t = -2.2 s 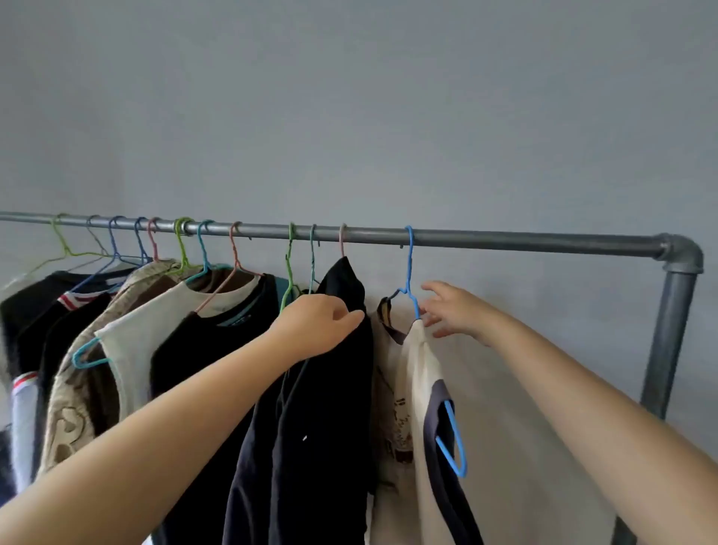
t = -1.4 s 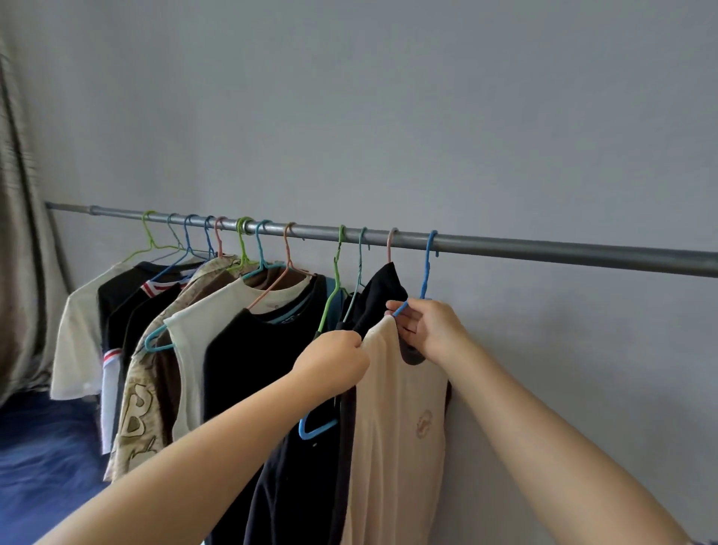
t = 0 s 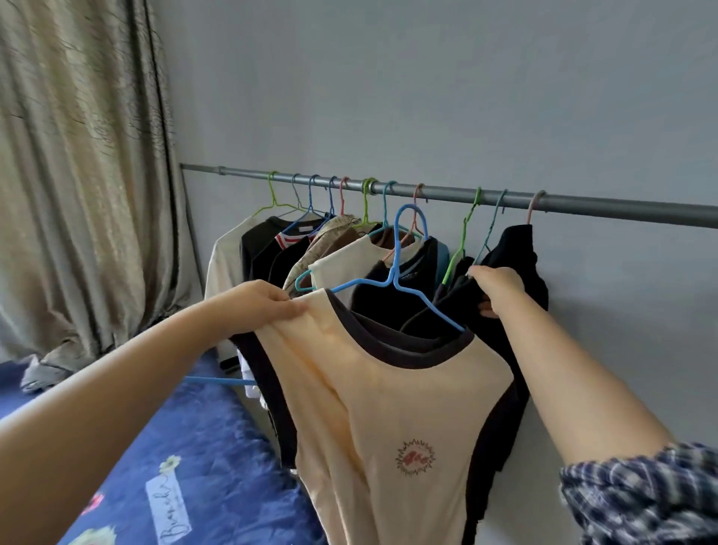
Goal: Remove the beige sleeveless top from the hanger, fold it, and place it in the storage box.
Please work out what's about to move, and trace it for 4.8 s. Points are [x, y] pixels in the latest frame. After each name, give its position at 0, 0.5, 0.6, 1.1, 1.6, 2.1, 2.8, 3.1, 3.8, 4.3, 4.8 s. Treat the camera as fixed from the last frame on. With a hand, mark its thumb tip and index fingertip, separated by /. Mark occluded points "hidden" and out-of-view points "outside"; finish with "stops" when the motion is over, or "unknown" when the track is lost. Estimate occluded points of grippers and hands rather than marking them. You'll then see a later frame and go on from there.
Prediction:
beige sleeveless top: [376, 433] [241, 486] [187, 518] outside outside outside outside outside outside outside outside
blue plastic hanger: [395, 287] [303, 296] [263, 306] outside outside outside outside outside [36, 502] [91, 508] outside
black turtleneck sweater on pink hanger: [505, 337] [469, 341] [453, 352] [209, 453] [36, 451] [77, 454] [34, 483] stops
left hand: [311, 303]/[294, 326] [176, 302]/[157, 332] [127, 311]/[100, 340] outside outside outside outside outside outside outside outside
right hand: [466, 271]/[475, 281] [435, 216]/[440, 220] [395, 221]/[401, 226] [28, 309]/[79, 297] outside [37, 371]/[57, 358] outside outside outside/[3, 500] [49, 490]/[59, 517] outside

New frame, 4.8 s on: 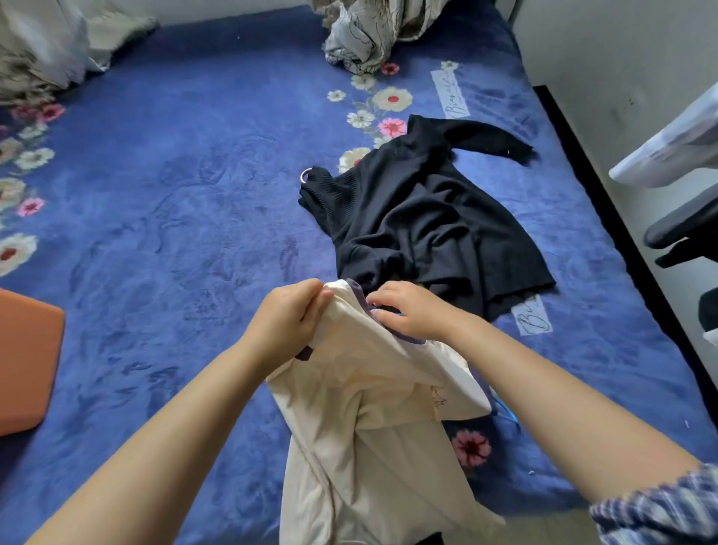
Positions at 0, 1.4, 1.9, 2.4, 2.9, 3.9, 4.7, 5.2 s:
beige sleeveless top: [376, 416] [359, 395] [316, 375] [201, 402] outside [183, 338] [246, 310] [259, 332]
blue plastic hanger: [499, 405] [439, 227] stops
left hand: [329, 290]/[312, 315] [273, 297]/[279, 297] [195, 293]/[190, 296] [24, 267]/[10, 285] outside [26, 225]/[32, 240] [167, 252]/[163, 232] [200, 324]/[173, 309]
right hand: [371, 309]/[364, 305] [458, 263]/[451, 271] [359, 299]/[361, 292] [251, 249]/[278, 261] [176, 344]/[177, 349] [247, 167]/[233, 179] [261, 209]/[265, 191] [281, 273]/[296, 250]

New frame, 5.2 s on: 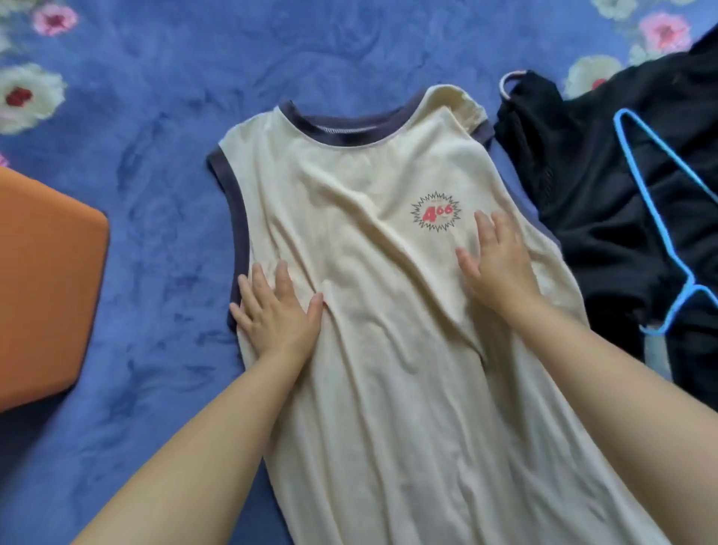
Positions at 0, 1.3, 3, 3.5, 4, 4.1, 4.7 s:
beige sleeveless top: [404, 331] [422, 411] [380, 347] [377, 330] [382, 309] [381, 310] [374, 295]
left hand: [315, 293]/[275, 259] outside [217, 247]/[212, 260] [235, 192]/[220, 211] [229, 193]/[224, 173] [254, 181]/[252, 166] [264, 148]/[260, 142]
right hand: [456, 247]/[479, 212] outside [518, 256]/[515, 259] [512, 194]/[518, 194] [516, 188]/[529, 186] [489, 176]/[496, 166] [472, 153]/[475, 140]

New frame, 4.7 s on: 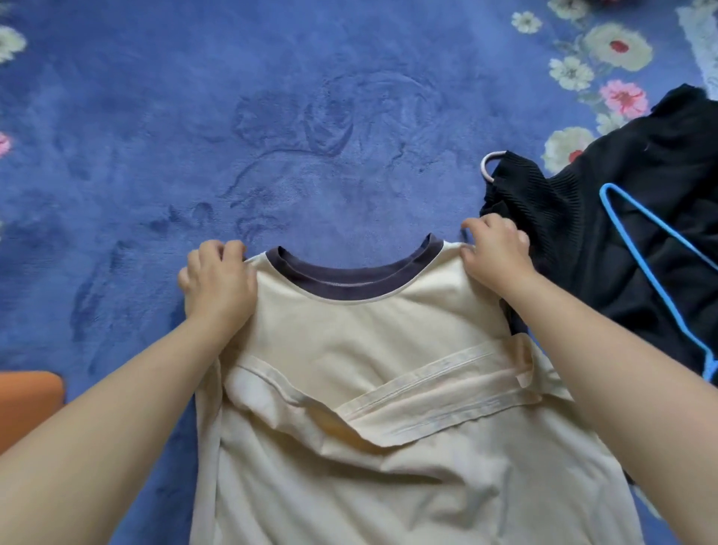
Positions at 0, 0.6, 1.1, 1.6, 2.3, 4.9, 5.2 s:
beige sleeveless top: [387, 416] [391, 447] [406, 461] [390, 439] [377, 386] [366, 416] [373, 419]
left hand: [243, 265]/[237, 255] [192, 382]/[198, 389] [160, 413]/[160, 398] [71, 337]/[72, 326] [146, 297]/[100, 284] outside outside
right hand: [467, 241]/[466, 224] [557, 379]/[547, 360] [627, 345]/[621, 327] [639, 285]/[643, 270] [542, 235]/[568, 195] [611, 516]/[613, 488] [603, 498]/[607, 491]

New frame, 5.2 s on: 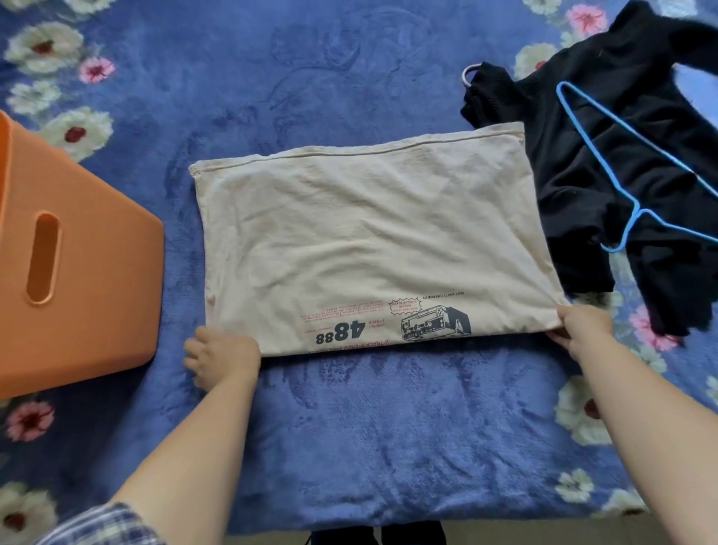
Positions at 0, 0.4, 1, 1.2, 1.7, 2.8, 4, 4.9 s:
beige sleeveless top: [376, 245] [377, 243] [376, 249] [372, 255] [378, 231] [389, 229] [272, 266] [280, 271]
left hand: [230, 342]/[205, 334] [207, 364]/[207, 344] [189, 359]/[176, 352] [245, 302]/[241, 281] [462, 197]/[451, 203] [471, 194]/[462, 190] [198, 203]/[198, 224] [215, 224]/[194, 238]
right hand: [549, 310]/[551, 301] [568, 301]/[565, 289] [574, 316]/[586, 323] [546, 298]/[552, 310] [548, 306]/[532, 288] [547, 303]/[515, 295] [267, 355]/[246, 345] [351, 284]/[354, 283]

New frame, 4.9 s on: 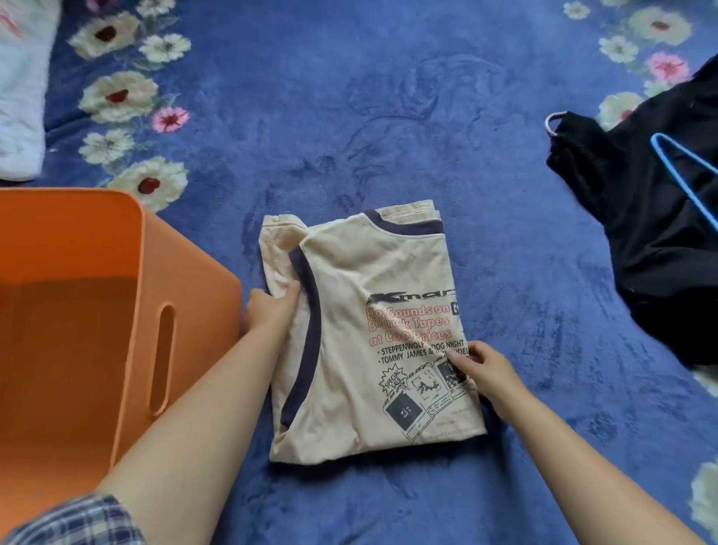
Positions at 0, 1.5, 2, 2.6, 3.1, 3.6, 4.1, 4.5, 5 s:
beige sleeveless top: [365, 335] [403, 350] [417, 340] [401, 352] [409, 342] [408, 340] [415, 338] [381, 222] outside
left hand: [294, 282]/[266, 293] [339, 395]/[336, 380] [318, 340]/[326, 332] [337, 325]/[322, 333] [310, 300]/[274, 294] [382, 322]/[365, 284] [339, 309]/[338, 318] [241, 180]/[240, 192] outside
right hand: [446, 352]/[448, 350] [486, 380]/[487, 396] [505, 361]/[501, 352] [476, 336]/[486, 352] [500, 319]/[519, 309] [447, 320]/[461, 293] [480, 329]/[483, 326] [500, 189]/[515, 179] outside

